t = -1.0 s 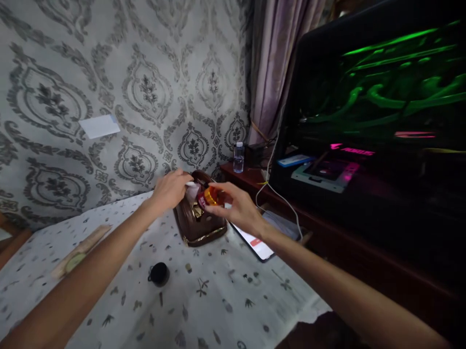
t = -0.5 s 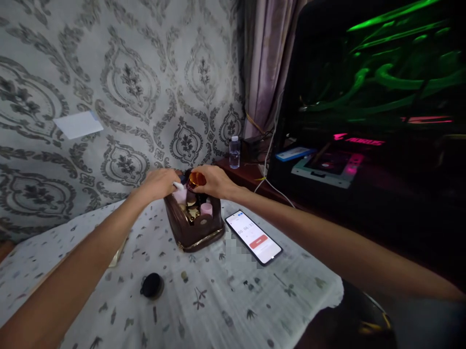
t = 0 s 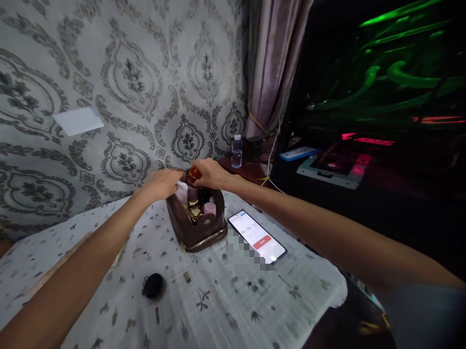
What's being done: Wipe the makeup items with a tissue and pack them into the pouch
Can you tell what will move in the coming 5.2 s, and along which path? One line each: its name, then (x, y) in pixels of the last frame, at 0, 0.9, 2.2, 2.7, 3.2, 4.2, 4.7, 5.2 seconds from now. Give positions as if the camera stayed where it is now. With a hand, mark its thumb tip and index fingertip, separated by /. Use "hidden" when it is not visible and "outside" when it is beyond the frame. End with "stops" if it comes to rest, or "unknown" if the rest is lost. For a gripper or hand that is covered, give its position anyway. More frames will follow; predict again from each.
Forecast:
dark red jar with gold lid: (194, 175) (188, 187) (191, 196) stops
jar with dark green lid: (51, 283) (51, 283) (51, 283) (51, 283) (53, 284) outside outside outside
crumpled white tissue: (181, 185) (175, 187) (98, 235) (9, 284) (28, 295) (78, 325) (101, 333) outside
left hand: (173, 185)/(183, 180) (166, 185)/(173, 186) (110, 228)/(111, 222) (19, 279)/(31, 272) (71, 271)/(67, 266) (78, 322)/(101, 298) (91, 328)/(117, 299) (91, 321)/(124, 320)
right hand: (194, 182)/(193, 171) (191, 194)/(190, 184) (192, 241)/(190, 245) (167, 293)/(166, 305) (122, 336)/outside outside/(104, 335) outside/(94, 342) outside/(112, 307)

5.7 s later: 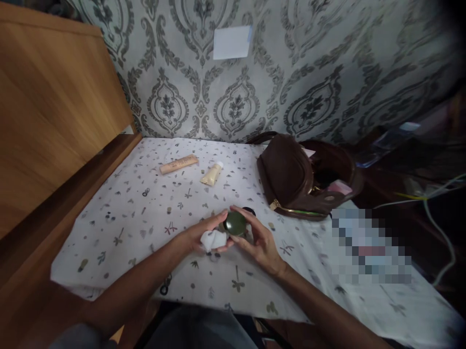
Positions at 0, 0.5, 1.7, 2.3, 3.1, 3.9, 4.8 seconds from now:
jar with dark green lid: (234, 224) (239, 224) (246, 231) (422, 178) (326, 170) (314, 177) (303, 179)
crumpled white tissue: (213, 239) hidden (224, 230) hidden hidden hidden hidden
right hand: (231, 236)/(232, 211) (234, 233)/(240, 217) (241, 251)/(240, 216) (432, 191)/(429, 165) (330, 175)/(329, 160) (331, 183)/(319, 170) (326, 185)/(312, 176)

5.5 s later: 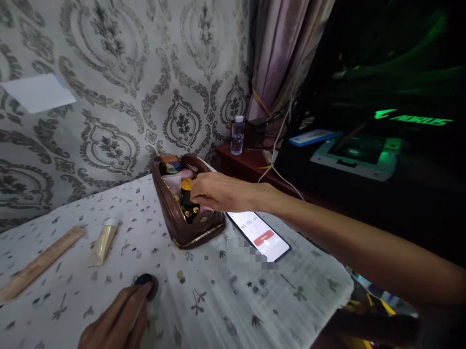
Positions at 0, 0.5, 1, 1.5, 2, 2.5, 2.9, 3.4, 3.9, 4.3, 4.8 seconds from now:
jar with black lid: (146, 286) (146, 286) (144, 287) (128, 309) (129, 340) (116, 319) (118, 304) (110, 309) (108, 315) (97, 330) (112, 314)
crumpled white tissue: hidden (121, 316) (139, 300) (114, 325) (108, 325) (102, 324) (103, 323) (100, 332) (95, 340) (90, 336) (101, 335)
left hand: (136, 311)/(152, 286) (115, 293)/(118, 282) (147, 295)/(142, 269) (130, 313)/(132, 303) (109, 331)/(130, 309) (96, 301)/(115, 283) (105, 319)/(111, 281) (108, 321)/(108, 280) (99, 316)/(106, 281) (87, 296)/(94, 289) (101, 328)/(110, 286)
right hand: (196, 198)/(205, 208) (201, 184)/(195, 177) (170, 293)/(156, 268) (125, 334)/(120, 311) outside/(100, 339) outside/(110, 308) (103, 335)/(123, 291) (108, 309)/(113, 288) (106, 313)/(111, 292) (100, 326)/(112, 300) (113, 307)/(116, 289)

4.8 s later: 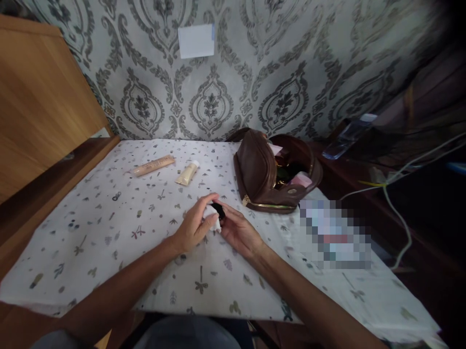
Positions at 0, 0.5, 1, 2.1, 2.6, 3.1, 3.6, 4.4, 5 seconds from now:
jar with black lid: (218, 211) (216, 211) (202, 228) (212, 216) (219, 215) (220, 217) (218, 217) (223, 214) (228, 217)
crumpled white tissue: (212, 217) (214, 222) (203, 215) (202, 217) (209, 216) (212, 208) (208, 211) (208, 219) (207, 224)
left hand: (216, 213)/(218, 196) (216, 212)/(216, 199) (209, 201)/(209, 201) (208, 198)/(212, 198) (211, 204)/(211, 195) (214, 210)/(215, 202) (213, 207)/(214, 202) (218, 206)/(213, 202) (219, 208)/(213, 204)
right hand: (221, 207)/(215, 201) (219, 205)/(213, 202) (203, 232)/(206, 206) (209, 223)/(212, 209) (213, 218)/(215, 210) (216, 220)/(220, 220) (214, 221)/(219, 221) (212, 226)/(219, 203) (218, 229)/(222, 206)

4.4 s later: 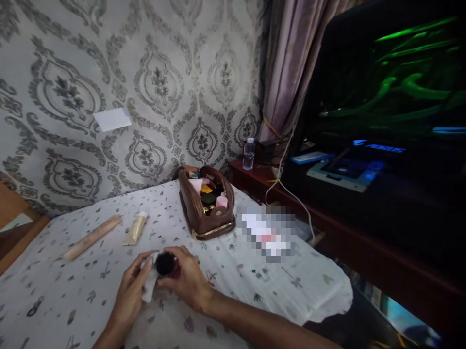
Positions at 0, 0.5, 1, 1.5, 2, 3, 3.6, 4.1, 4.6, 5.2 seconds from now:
jar with black lid: (166, 264) (167, 267) (166, 276) (182, 250) (207, 227) (217, 185) (208, 187) (216, 176) (216, 176) (197, 193)
crumpled white tissue: (151, 278) (150, 285) (154, 282) (157, 279) (161, 275) (199, 221) (198, 220) (199, 205) (199, 194) (186, 174)
small cream and gold container: hidden hidden (201, 198) (201, 198) hidden hidden hidden hidden hidden (196, 177)
right hand: (155, 285)/(160, 253) (157, 288)/(158, 257) (150, 300)/(154, 266) (174, 267)/(174, 237) (204, 238)/(200, 218) (213, 189)/(212, 179) (207, 192)/(203, 185) (215, 181)/(211, 173) (213, 181)/(211, 171) (200, 199)/(192, 191)

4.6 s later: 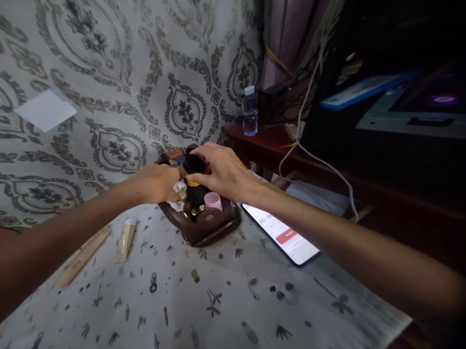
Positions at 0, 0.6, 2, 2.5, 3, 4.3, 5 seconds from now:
jar with black lid: (193, 165) (176, 193) hidden hidden hidden hidden hidden
crumpled white tissue: (178, 194) (143, 175) (167, 195) (144, 203) (159, 204) (101, 270) (102, 308)
small cream and gold container: hidden (159, 176) (181, 188) (175, 189) (175, 189) hidden hidden
left hand: (180, 195)/(178, 190) (161, 179)/(149, 180) (180, 194)/(174, 185) (156, 196)/(153, 188) (165, 193)/(172, 187) (113, 263)/(119, 256) (115, 291)/(124, 286)
right hand: (190, 175)/(184, 160) (181, 201)/(169, 192) (196, 187)/(195, 192) (186, 189)/(182, 185) (182, 183)/(181, 179) (179, 188)/(171, 171) (186, 192)/(179, 171)

